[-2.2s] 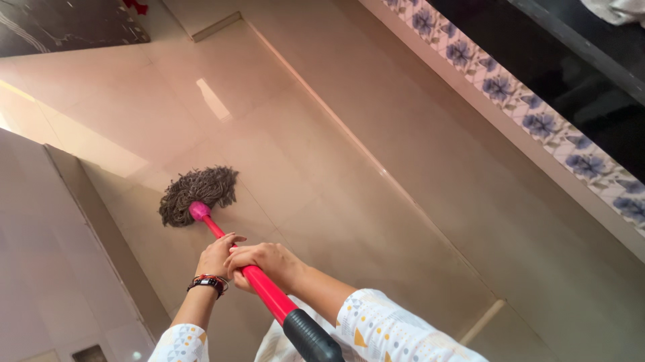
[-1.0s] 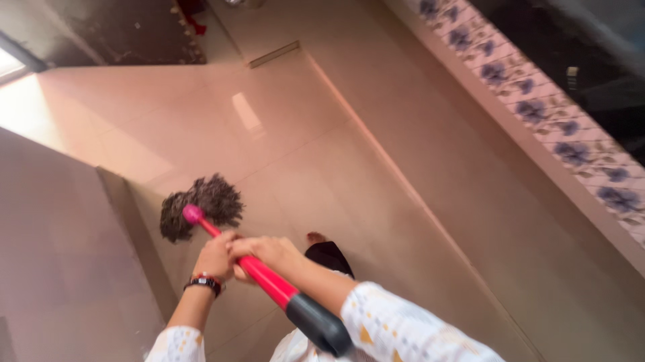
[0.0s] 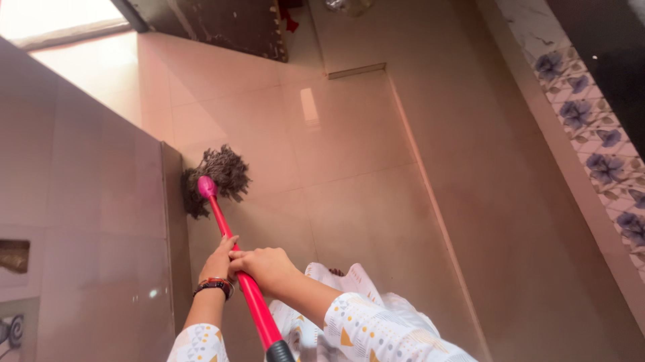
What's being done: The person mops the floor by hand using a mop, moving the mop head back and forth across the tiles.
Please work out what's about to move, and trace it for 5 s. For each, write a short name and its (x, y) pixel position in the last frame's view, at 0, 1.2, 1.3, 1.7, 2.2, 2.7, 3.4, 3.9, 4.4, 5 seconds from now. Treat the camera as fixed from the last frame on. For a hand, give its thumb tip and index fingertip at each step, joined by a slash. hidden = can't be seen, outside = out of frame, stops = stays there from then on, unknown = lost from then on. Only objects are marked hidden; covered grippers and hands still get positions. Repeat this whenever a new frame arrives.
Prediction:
red-handled string mop: (222, 222) (198, 217) (203, 218) (196, 227) (198, 232) (215, 230) (213, 215) (211, 230) (212, 214) (202, 223)
left hand: (232, 258)/(234, 243) (231, 240)/(236, 217) (235, 239)/(236, 231) (222, 255)/(222, 254) (230, 254)/(229, 251) (240, 267)/(238, 261) (228, 255)/(231, 248) (228, 269)/(231, 262) (222, 247)/(225, 240) (216, 270)/(213, 264)
right hand: (244, 289)/(237, 284) (219, 255)/(223, 247) (213, 260)/(222, 249) (211, 274)/(211, 262) (213, 271)/(209, 263) (229, 286)/(225, 277) (220, 278)/(216, 264) (219, 291)/(215, 278) (216, 272)/(210, 257) (206, 296)/(204, 290)

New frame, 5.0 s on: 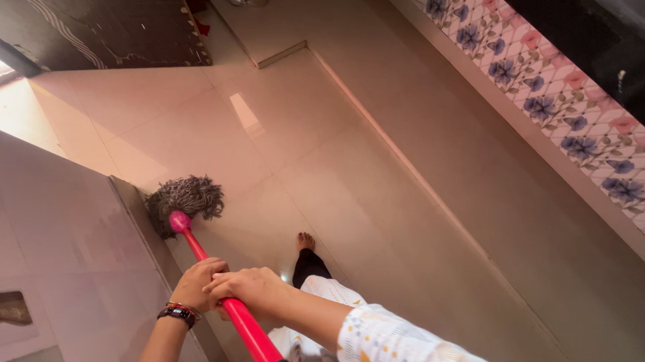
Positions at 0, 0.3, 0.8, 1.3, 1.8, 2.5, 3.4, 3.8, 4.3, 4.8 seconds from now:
red-handled string mop: (197, 247) (181, 231) (191, 242) (174, 230) (184, 222) (183, 219) (174, 214) (184, 216) (188, 228) (184, 219)
left hand: (226, 288)/(221, 284) (212, 271)/(208, 246) (214, 274)/(212, 273) (190, 264)/(194, 250) (200, 260)/(201, 238) (209, 258)/(211, 246) (196, 256)/(198, 231) (224, 263)/(218, 253) (213, 265)/(210, 251) (211, 271)/(208, 243)
right hand: (223, 316)/(219, 311) (207, 293)/(201, 288) (213, 315)/(207, 315) (197, 288)/(188, 290) (185, 282)/(177, 267) (213, 275)/(197, 261) (198, 273)/(189, 257) (223, 277)/(207, 265) (193, 297)/(187, 282) (199, 283)/(190, 272)

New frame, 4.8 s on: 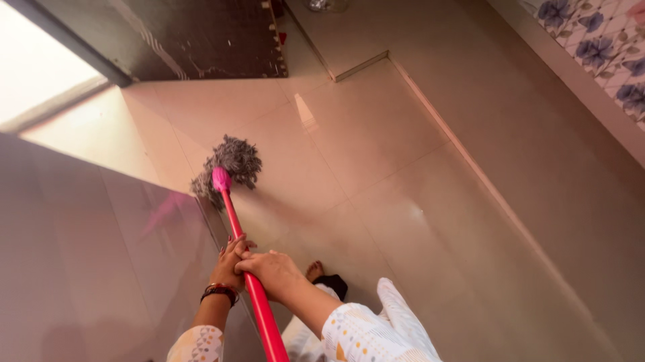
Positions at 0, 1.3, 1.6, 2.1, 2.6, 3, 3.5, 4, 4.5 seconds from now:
red-handled string mop: (234, 220) (244, 208) (269, 214) (326, 229) (294, 213) (311, 227) (299, 211) (338, 225) (316, 207)
left hand: (254, 272)/(253, 245) (249, 230)/(253, 220) (289, 237)/(290, 223) (343, 260)/(343, 248) (298, 235)/(308, 215) (329, 244)/(330, 234) (314, 243)/(321, 232) (345, 259)/(345, 249) (332, 230)/(341, 218)
right hand: (247, 282)/(239, 272) (246, 267)/(262, 264) (295, 264)/(297, 256) (349, 291)/(347, 282) (313, 269)/(313, 259) (347, 284)/(344, 276) (321, 265)/(323, 272) (378, 295)/(377, 297) (345, 254)/(341, 253)

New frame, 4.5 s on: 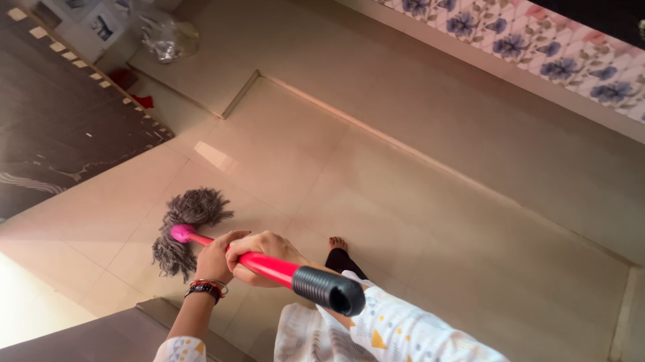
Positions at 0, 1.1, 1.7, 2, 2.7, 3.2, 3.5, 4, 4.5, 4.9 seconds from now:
red-handled string mop: (202, 239) (201, 245) (169, 249) (208, 240) (177, 244) (178, 247) (184, 244) (169, 245) (199, 253) (193, 256)
left hand: (242, 252)/(246, 236) (240, 274)/(235, 264) (209, 270)/(210, 260) (254, 256)/(248, 245) (221, 265)/(218, 253) (216, 277)/(214, 259) (221, 270)/(216, 258) (210, 269)/(208, 247) (254, 255)/(247, 255) (240, 266)/(237, 264)
right hand: (239, 269)/(235, 270) (234, 289)/(227, 288) (206, 292)/(201, 288) (255, 277)/(246, 273) (213, 285)/(208, 284) (212, 321)/(214, 298) (195, 301)/(184, 300) (208, 298)/(203, 297) (250, 266)/(248, 268) (232, 276)/(226, 281)

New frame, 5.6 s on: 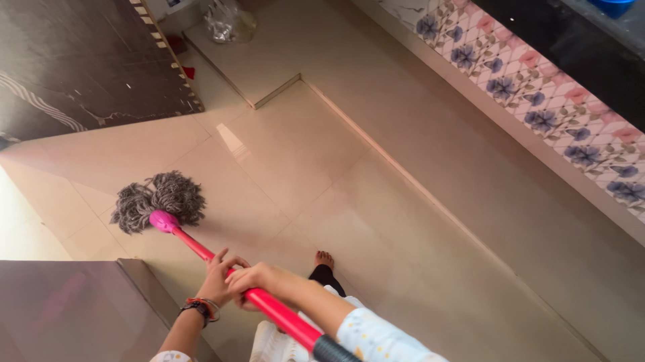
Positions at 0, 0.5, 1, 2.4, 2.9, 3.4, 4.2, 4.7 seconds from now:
red-handled string mop: (198, 247) (240, 229) (187, 201) (204, 214) (199, 206) (220, 213) (243, 214) (234, 210)
left hand: (249, 288)/(247, 270) (289, 277)/(282, 258) (224, 231)/(223, 216) (239, 249)/(235, 240) (230, 235)/(226, 225) (256, 252)/(248, 236) (267, 254)/(272, 237) (256, 237)/(253, 230)
right hand: (249, 308)/(247, 306) (287, 293)/(284, 291) (222, 248)/(212, 244) (245, 269)/(235, 266) (219, 253)/(212, 249) (250, 263)/(243, 265) (271, 289)/(273, 266) (240, 243)/(253, 249)

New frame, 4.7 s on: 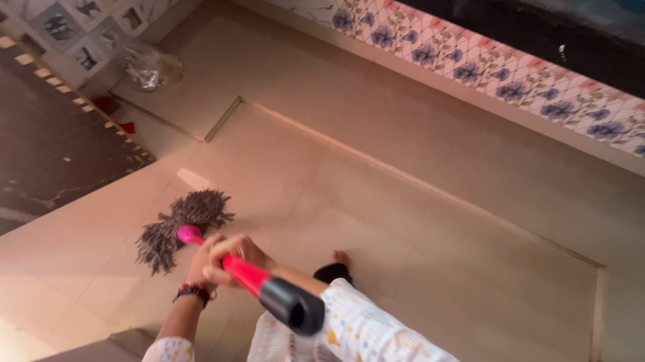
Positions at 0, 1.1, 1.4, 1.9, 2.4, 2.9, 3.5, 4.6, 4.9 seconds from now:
red-handled string mop: (200, 241) (184, 260) (194, 280) (185, 294) (213, 292) (212, 291) (233, 276) (208, 285) (221, 272)
left hand: (233, 262)/(229, 255) (212, 282)/(216, 268) (228, 294)/(230, 287) (222, 318)/(223, 314) (254, 319)/(245, 312) (257, 293)/(247, 290) (281, 280)/(277, 273) (255, 288)/(247, 284) (259, 279)/(256, 268)
right hand: (210, 273)/(225, 276) (195, 292)/(183, 279) (234, 320)/(221, 320) (225, 343)/(211, 337) (261, 327)/(253, 327) (269, 308)/(268, 312) (299, 303)/(292, 305) (254, 302)/(259, 298) (261, 290)/(257, 284)

